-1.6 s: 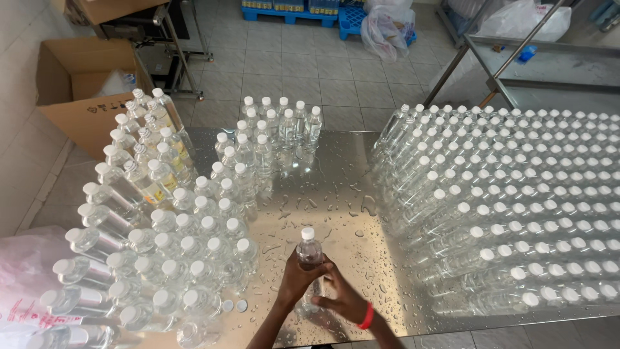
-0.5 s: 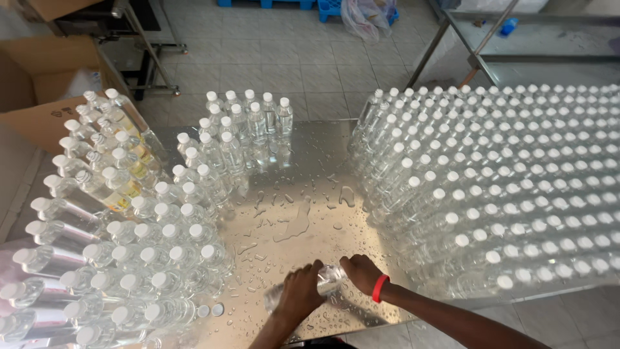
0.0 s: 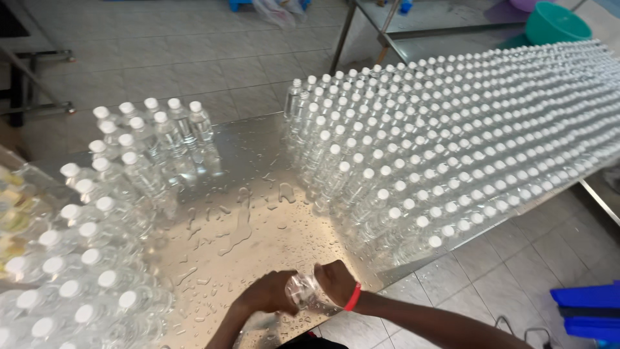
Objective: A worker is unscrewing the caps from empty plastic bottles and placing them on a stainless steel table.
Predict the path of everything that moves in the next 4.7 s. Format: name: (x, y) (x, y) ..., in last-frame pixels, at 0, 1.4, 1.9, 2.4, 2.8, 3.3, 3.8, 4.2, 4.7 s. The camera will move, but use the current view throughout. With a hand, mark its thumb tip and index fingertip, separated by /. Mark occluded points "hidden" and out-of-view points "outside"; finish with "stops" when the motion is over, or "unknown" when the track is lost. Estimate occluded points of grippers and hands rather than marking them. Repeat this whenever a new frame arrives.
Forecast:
clear plastic bottle with white cap: (145, 179) (145, 179) (146, 177) (234, 252) (243, 290) (232, 296) (247, 295) (250, 303) (265, 341)
left hand: (295, 321)/(303, 292) (258, 323)/(244, 302) outside/(208, 337) (242, 338)/(237, 321) (245, 288)/(232, 280) (256, 306)/(243, 279) (259, 308)/(253, 278) (260, 323)/(257, 290) outside/(267, 341)
right hand: (314, 267)/(329, 290) (316, 210)/(319, 198) (131, 196)/(151, 156) (231, 242)/(232, 246) (241, 287)/(239, 295) (260, 288)/(246, 257) (259, 279)/(281, 286) (266, 275)/(286, 288) (284, 314)/(295, 327)

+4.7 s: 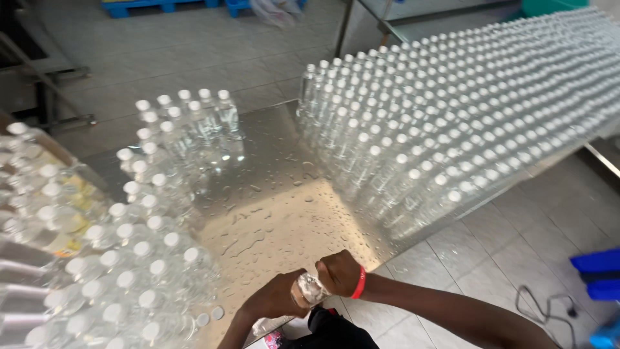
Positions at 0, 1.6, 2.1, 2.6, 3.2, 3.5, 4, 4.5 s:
clear plastic bottle with white cap: (173, 198) (173, 198) (179, 197) (283, 242) (275, 261) (309, 258) (316, 253) (310, 276)
left hand: (307, 315)/(307, 294) (293, 320)/(279, 306) unknown
right hand: (319, 269)/(330, 282) (311, 228)/(306, 214) (175, 215)/(172, 180) (275, 240)/(276, 244) (305, 256)/(295, 234) (321, 247)/(330, 248) (326, 231)/(338, 246) (338, 250)/(348, 264)

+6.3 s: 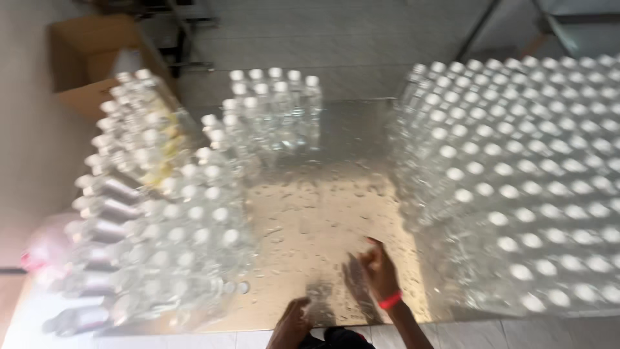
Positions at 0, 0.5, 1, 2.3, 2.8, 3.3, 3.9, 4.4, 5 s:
clear plastic bottle with white cap: (223, 195) (219, 194) (273, 207) (296, 255) (304, 268) (312, 272) (340, 283) (421, 259) hidden
right hand: (359, 259)/(366, 245) (220, 203)/(214, 179) (251, 218)/(271, 185) (325, 256)/(315, 224) (318, 260)/(342, 276) (350, 252)/(364, 272) (391, 276)/(383, 298) (428, 265)/(438, 262) (412, 226)/(430, 212)

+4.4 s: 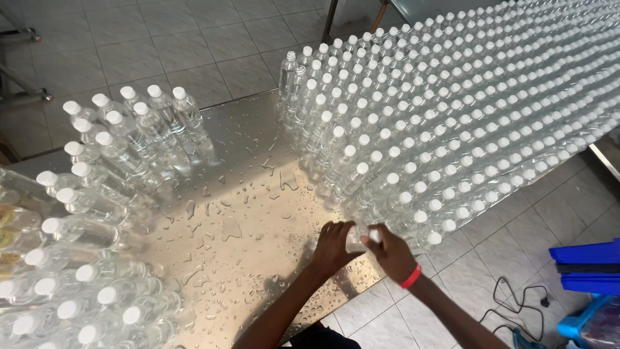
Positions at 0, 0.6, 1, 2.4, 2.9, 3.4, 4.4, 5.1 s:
clear plastic bottle with white cap: (153, 320) (153, 320) (152, 321) (232, 313) (243, 343) (258, 311) (362, 234) hidden
left hand: (364, 258)/(358, 225) (262, 337)/(250, 313) outside (256, 323)/(242, 282) outside/(267, 320) (275, 320)/(272, 293) (354, 263)/(342, 230) outside/(241, 339)
right hand: (362, 243)/(369, 236) (340, 210)/(351, 192) (168, 327)/(156, 290) (260, 298)/(250, 264) (268, 333)/(270, 295) (291, 266)/(302, 292) (370, 228)/(376, 225) (280, 288)/(266, 309)

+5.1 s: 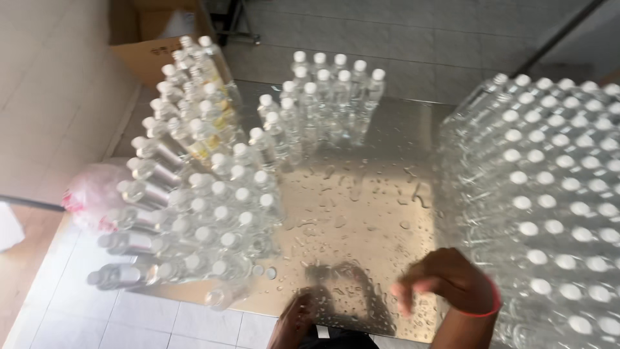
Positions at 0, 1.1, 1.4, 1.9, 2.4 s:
clear plastic bottle with white cap: (271, 217) (328, 245) (341, 253) (325, 258) (340, 291)
left hand: (310, 321)/(315, 301) (302, 318)/(306, 305) (318, 298)/(323, 291) (351, 265)/(329, 241) (350, 314)/(354, 282)
right hand: (423, 287)/(395, 294) (330, 255)/(329, 242) (338, 259)/(345, 258) (322, 296)/(330, 267) (364, 291)/(349, 278)

